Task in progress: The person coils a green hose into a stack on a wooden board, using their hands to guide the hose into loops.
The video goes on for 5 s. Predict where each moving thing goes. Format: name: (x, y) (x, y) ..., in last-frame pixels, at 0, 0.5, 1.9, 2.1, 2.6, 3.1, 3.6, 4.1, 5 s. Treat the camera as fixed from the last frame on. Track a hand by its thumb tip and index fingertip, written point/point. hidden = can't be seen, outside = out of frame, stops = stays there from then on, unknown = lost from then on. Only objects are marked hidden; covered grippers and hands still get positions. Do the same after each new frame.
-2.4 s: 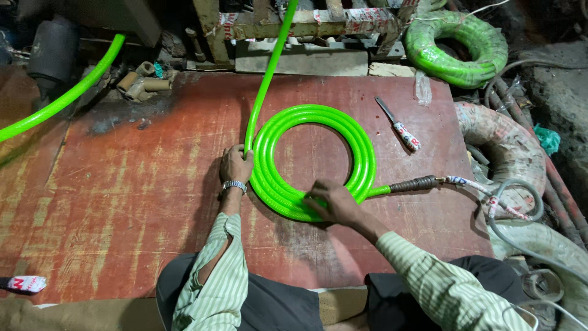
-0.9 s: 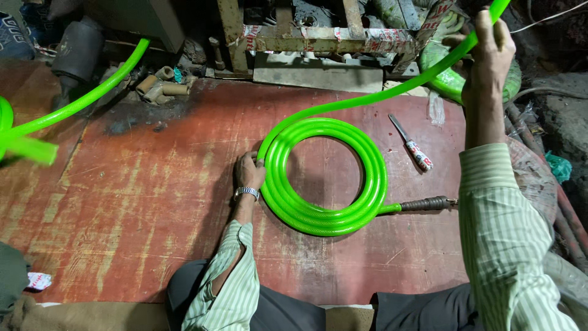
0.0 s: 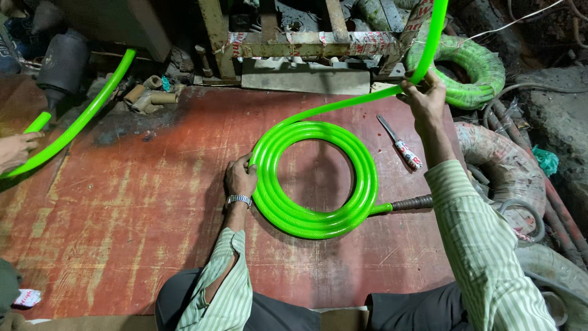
bright green coiled hose: (314, 131) (317, 131) (319, 130) (319, 130) (319, 129) (321, 129) (324, 130) (324, 130) (330, 128)
left hand: (254, 166)/(251, 155) (253, 167)/(254, 155) (245, 164)/(248, 153) (253, 166)/(256, 156) (253, 167)/(255, 155) (251, 166)/(249, 157) (256, 170)/(252, 158) (257, 165)/(255, 153) (279, 151)/(272, 138)
right hand: (402, 79)/(409, 71) (392, 99)/(397, 90) (388, 144)/(394, 138) (387, 148)/(393, 142) (383, 162)/(388, 153) (387, 171)/(388, 160) (390, 177)/(389, 167) (402, 184)/(410, 169) (385, 199)/(386, 190)

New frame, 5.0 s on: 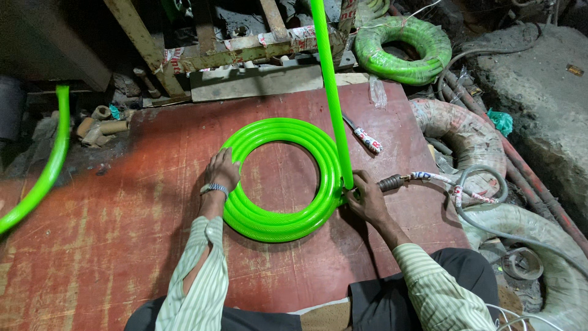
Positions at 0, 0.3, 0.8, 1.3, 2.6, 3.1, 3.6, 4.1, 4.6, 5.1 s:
left hand: (238, 161)/(229, 149) (238, 172)/(229, 161) (241, 182)/(226, 173) (255, 119)/(256, 116) (227, 179)/(231, 164) (232, 185)/(233, 169) (230, 190)/(228, 175) (225, 203)/(231, 187) (224, 208)/(228, 202) (215, 196)/(208, 193)
right hand: (345, 190)/(344, 181) (349, 196)/(344, 184) (350, 201)/(340, 185) (344, 204)/(337, 189) (340, 194)/(350, 177) (343, 195)/(351, 177) (341, 197)/(349, 178) (338, 196)/(349, 178) (338, 196)/(350, 177) (330, 212)/(336, 197)

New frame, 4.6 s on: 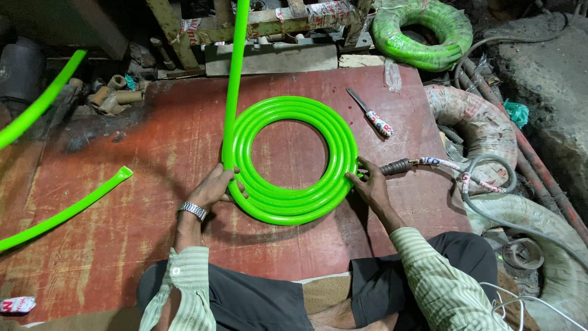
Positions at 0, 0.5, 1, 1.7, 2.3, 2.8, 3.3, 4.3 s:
bright green coiled hose: (289, 108) (289, 109) (287, 110) (287, 110) (284, 109) (279, 110) (275, 105) (275, 103)
left hand: (234, 175)/(238, 172) (226, 165)/(219, 163) (218, 163)/(213, 164) (222, 162)/(218, 165) (217, 164)/(213, 164) (218, 161)/(214, 160) (217, 160)/(213, 151) (213, 163)/(213, 144)
right hand: (345, 173)/(358, 156) (337, 188)/(343, 173) (325, 218)/(323, 211) (324, 217)/(326, 210) (319, 220)/(316, 208) (315, 220)/(315, 204) (232, 138)/(234, 130) outside

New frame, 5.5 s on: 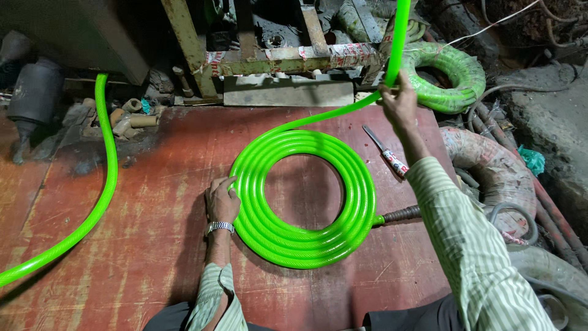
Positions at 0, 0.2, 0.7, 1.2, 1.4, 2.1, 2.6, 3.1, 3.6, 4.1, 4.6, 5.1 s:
bright green coiled hose: (302, 143) (303, 142) (304, 142) (305, 141) (305, 141) (307, 140) (309, 141) (311, 141) (313, 141) (315, 142) (315, 142) (320, 143)
left hand: (231, 190)/(236, 177) (231, 190)/(237, 178) (231, 190)/(236, 177) (231, 192)/(236, 178) (231, 192)/(235, 178) (231, 192)/(236, 179) (231, 192)/(235, 178) (232, 190)/(236, 178) (231, 190)/(235, 179) (231, 191)/(235, 179) (230, 193)/(235, 180) (251, 179)/(252, 167)
right hand: (380, 85)/(387, 74) (369, 92)/(376, 82) (372, 107)/(377, 98) (374, 122)/(377, 115) (382, 128)/(386, 120) (375, 149)/(380, 141) (390, 140)/(406, 123) (415, 145)/(427, 130) (412, 168)/(424, 153) (391, 192)/(405, 172) (387, 209)/(394, 190) (383, 217)/(383, 202)

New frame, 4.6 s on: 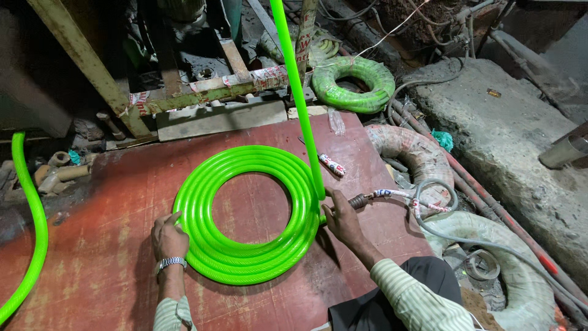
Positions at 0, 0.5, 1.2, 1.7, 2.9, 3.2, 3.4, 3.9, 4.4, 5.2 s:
left hand: (177, 226)/(181, 212) (193, 206)/(193, 195) (270, 97)/(253, 89) (209, 143)/(209, 138) (202, 195)/(199, 173) (213, 201)/(214, 184) (217, 205)/(218, 189) (208, 209)/(206, 190) (205, 212)/(208, 208) (164, 196)/(156, 187)
right hand: (322, 205)/(323, 187) (319, 214)/(316, 200) (314, 223)/(308, 211) (317, 221)/(308, 205) (321, 198)/(327, 194) (328, 187)/(335, 182) (333, 192)/(339, 187) (319, 214)/(324, 206) (309, 225)/(321, 209) (309, 229)/(324, 211)

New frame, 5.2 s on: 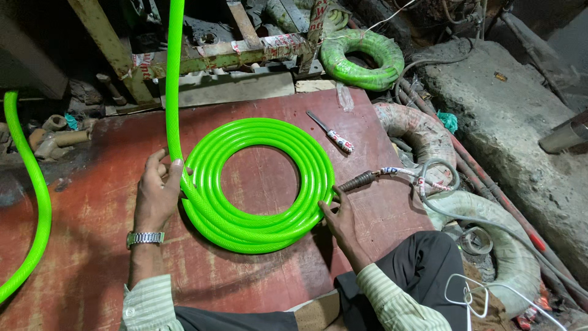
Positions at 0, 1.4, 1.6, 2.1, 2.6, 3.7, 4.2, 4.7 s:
bright green coiled hose: (258, 131) (255, 131) (255, 132) (253, 132) stops
left hand: (179, 162)/(168, 152) (180, 181)/(176, 181) (181, 185)/(175, 183) (182, 178)/(173, 165) (180, 181)/(174, 167) (184, 181)/(181, 166) (176, 181)/(175, 154) (178, 185)/(183, 164)
right hand: (318, 201)/(333, 185) (297, 249)/(287, 233) (294, 252)/(286, 234) (267, 264)/(257, 249) (267, 263)/(255, 250) outside unknown

